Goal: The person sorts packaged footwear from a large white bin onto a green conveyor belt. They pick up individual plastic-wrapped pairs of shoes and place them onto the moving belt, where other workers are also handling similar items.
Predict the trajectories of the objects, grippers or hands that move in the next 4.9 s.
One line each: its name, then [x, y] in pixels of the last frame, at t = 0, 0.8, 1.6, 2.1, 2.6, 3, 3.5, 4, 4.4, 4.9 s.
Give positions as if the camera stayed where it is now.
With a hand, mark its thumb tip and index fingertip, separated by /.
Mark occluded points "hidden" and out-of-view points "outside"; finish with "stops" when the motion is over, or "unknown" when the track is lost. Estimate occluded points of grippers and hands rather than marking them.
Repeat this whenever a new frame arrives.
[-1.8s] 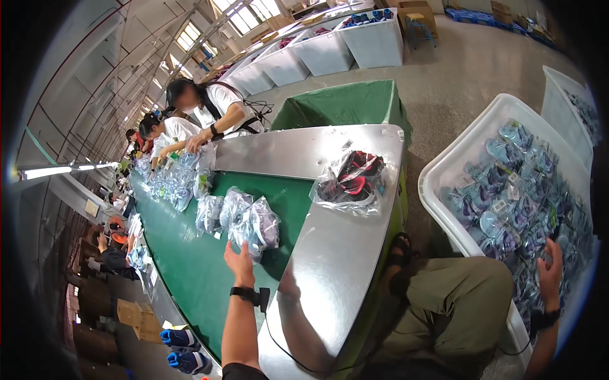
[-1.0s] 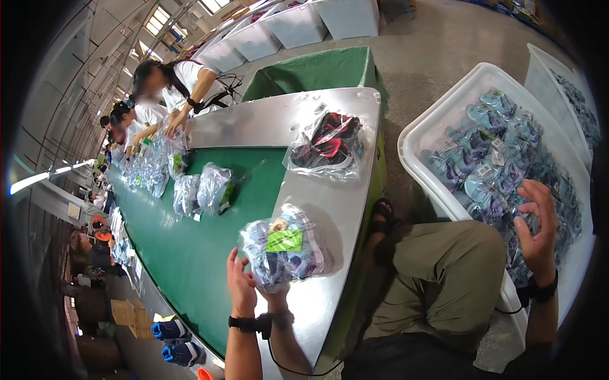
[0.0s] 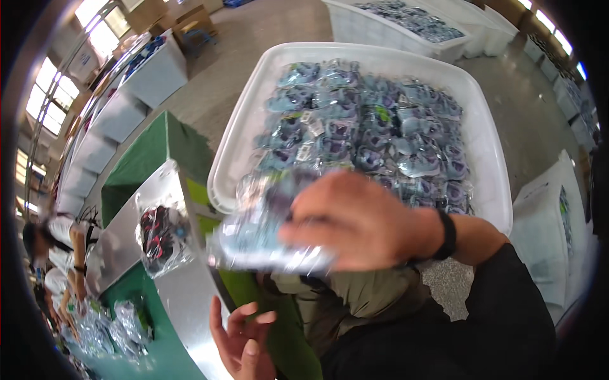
bagged light-blue shoes: [271, 223] [377, 189] [376, 184] stops
bagged light-blue shoes: [133, 320] [133, 320] [133, 320] [150, 306] [181, 358] [189, 347] [202, 308] [316, 163] [380, 146] [377, 142]
left hand: [248, 339]/[221, 306] [225, 328]/[219, 318] [147, 329]/[140, 327] [161, 315]/[153, 315] outside/[201, 362] [183, 369]/[189, 361] [198, 345]/[201, 329] [233, 310]/[236, 287] [224, 327]/[224, 316] [207, 343]/[203, 335]
right hand: [326, 253]/[300, 233] [387, 212]/[377, 182] [420, 185]/[409, 163] [418, 174]/[406, 156] [392, 172]/[371, 146] [379, 191]/[360, 168] [273, 338]/[240, 331] [362, 184]/[345, 149] [405, 163]/[395, 145] [402, 150]/[393, 146]

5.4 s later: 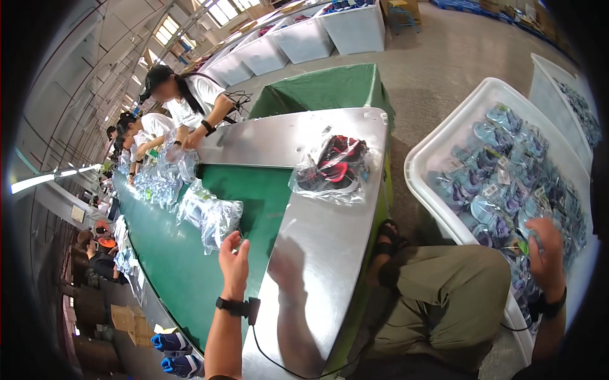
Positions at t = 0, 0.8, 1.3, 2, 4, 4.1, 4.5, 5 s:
bagged light-blue shoes: [220, 223] [247, 246] [265, 255] [496, 233] hidden hidden hidden hidden
bagged light-blue shoes: [195, 204] [195, 204] [195, 204] [195, 204] [195, 204] [195, 204] [218, 206] [261, 245]
left hand: [245, 241]/[237, 234] [228, 268]/[248, 263] [234, 270]/[252, 255] [459, 298]/[464, 259] [201, 222]/[186, 227] [201, 221]/[186, 227] [216, 227]/[210, 231] [249, 268]/[235, 254]
right hand: [537, 240]/[533, 227] [524, 258]/[523, 246] [473, 297]/[469, 289] [522, 256]/[529, 232] [418, 270]/[415, 253] [417, 274]/[414, 256] [417, 281]/[411, 261] [418, 286]/[414, 269]

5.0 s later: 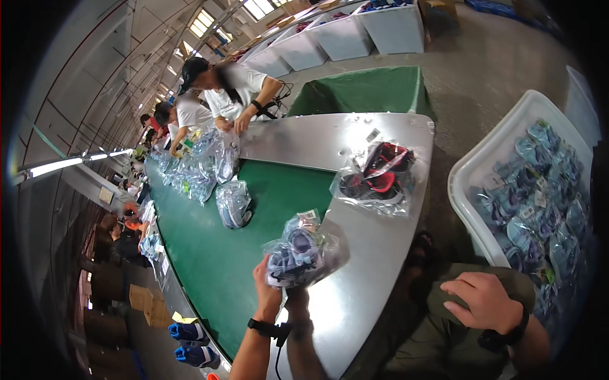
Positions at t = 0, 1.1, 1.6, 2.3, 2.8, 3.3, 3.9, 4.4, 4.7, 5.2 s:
bagged light-blue shoes: [300, 255] [383, 277] [468, 277] [584, 184] [587, 194] stops
bagged light-blue shoes: [233, 203] [233, 203] [233, 203] [233, 203] [233, 203] [233, 203] [233, 203] [258, 213] [268, 215] [303, 262]
left hand: [280, 269]/[268, 253] [321, 288]/[336, 268] [391, 284]/[413, 272] [384, 306]/[384, 285] [361, 314]/[363, 301] [376, 309]/[378, 295] [251, 240]/[244, 234] [244, 223]/[240, 228] [264, 235]/[256, 235] [270, 272]/[279, 261]
right hand: [448, 307]/[448, 290] [453, 298]/[452, 282] [435, 333]/[445, 303] unknown

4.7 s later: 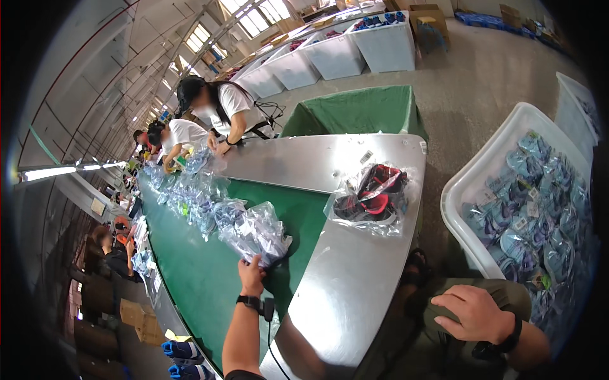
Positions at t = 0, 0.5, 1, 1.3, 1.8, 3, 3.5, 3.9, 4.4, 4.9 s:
bagged light-blue shoes: [262, 236] [300, 285] [321, 286] [345, 291] [416, 299] hidden hidden hidden hidden hidden
left hand: [258, 255]/[250, 255] [264, 293]/[273, 282] [282, 291]/[292, 280] [325, 305]/[315, 289] [388, 329]/[380, 310] [337, 299]/[336, 289] [340, 299]/[338, 291] [345, 296]/[342, 288] [353, 305]/[351, 297] [315, 249]/[312, 239]
right hand: [438, 322]/[437, 303] [441, 325]/[440, 307] [443, 320]/[442, 304] [438, 324]/[435, 307] [408, 350]/[394, 336] unknown

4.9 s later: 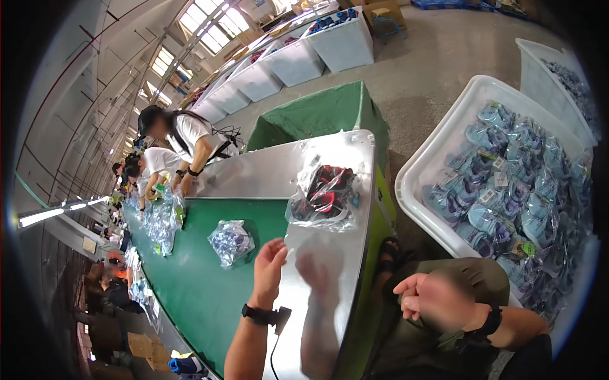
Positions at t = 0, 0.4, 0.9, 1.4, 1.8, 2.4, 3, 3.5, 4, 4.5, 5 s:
bagged black and red shoes: [324, 195] [327, 191] [386, 295] [420, 310] [501, 297] hidden hidden hidden hidden hidden hidden
left hand: [285, 247]/[283, 240] [347, 222]/[336, 206] [370, 346]/[380, 342] [386, 347]/[406, 329] [441, 307]/[468, 277] [536, 294]/[542, 280] unknown
right hand: [408, 301]/[397, 293] [408, 296]/[404, 279] [421, 303]/[419, 282] [445, 306]/[429, 292] [529, 296]/[527, 285] unknown

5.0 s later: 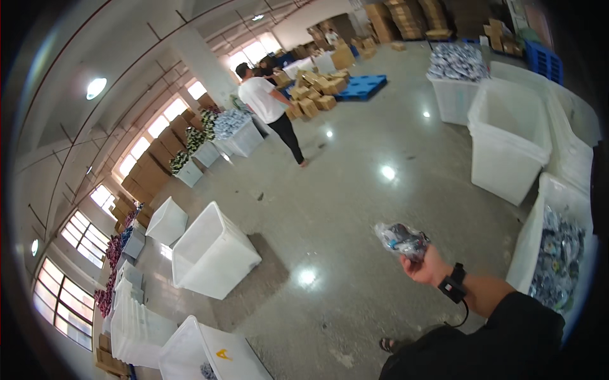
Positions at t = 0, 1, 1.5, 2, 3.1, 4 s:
bagged black and red shoes: [402, 240] [268, 194] [232, 203] [215, 228] [201, 263] [198, 266]
left hand: [360, 367]/[360, 367] [240, 295]/[245, 298] [225, 327]/[229, 328] [209, 316]/[213, 319] [182, 311]/[185, 312] [185, 291]/[186, 294]
right hand: [418, 240]/[403, 245] [276, 192]/[270, 197] [240, 199]/[235, 205] [219, 223]/[216, 229] [199, 260]/[207, 260] [226, 263]/[227, 266]

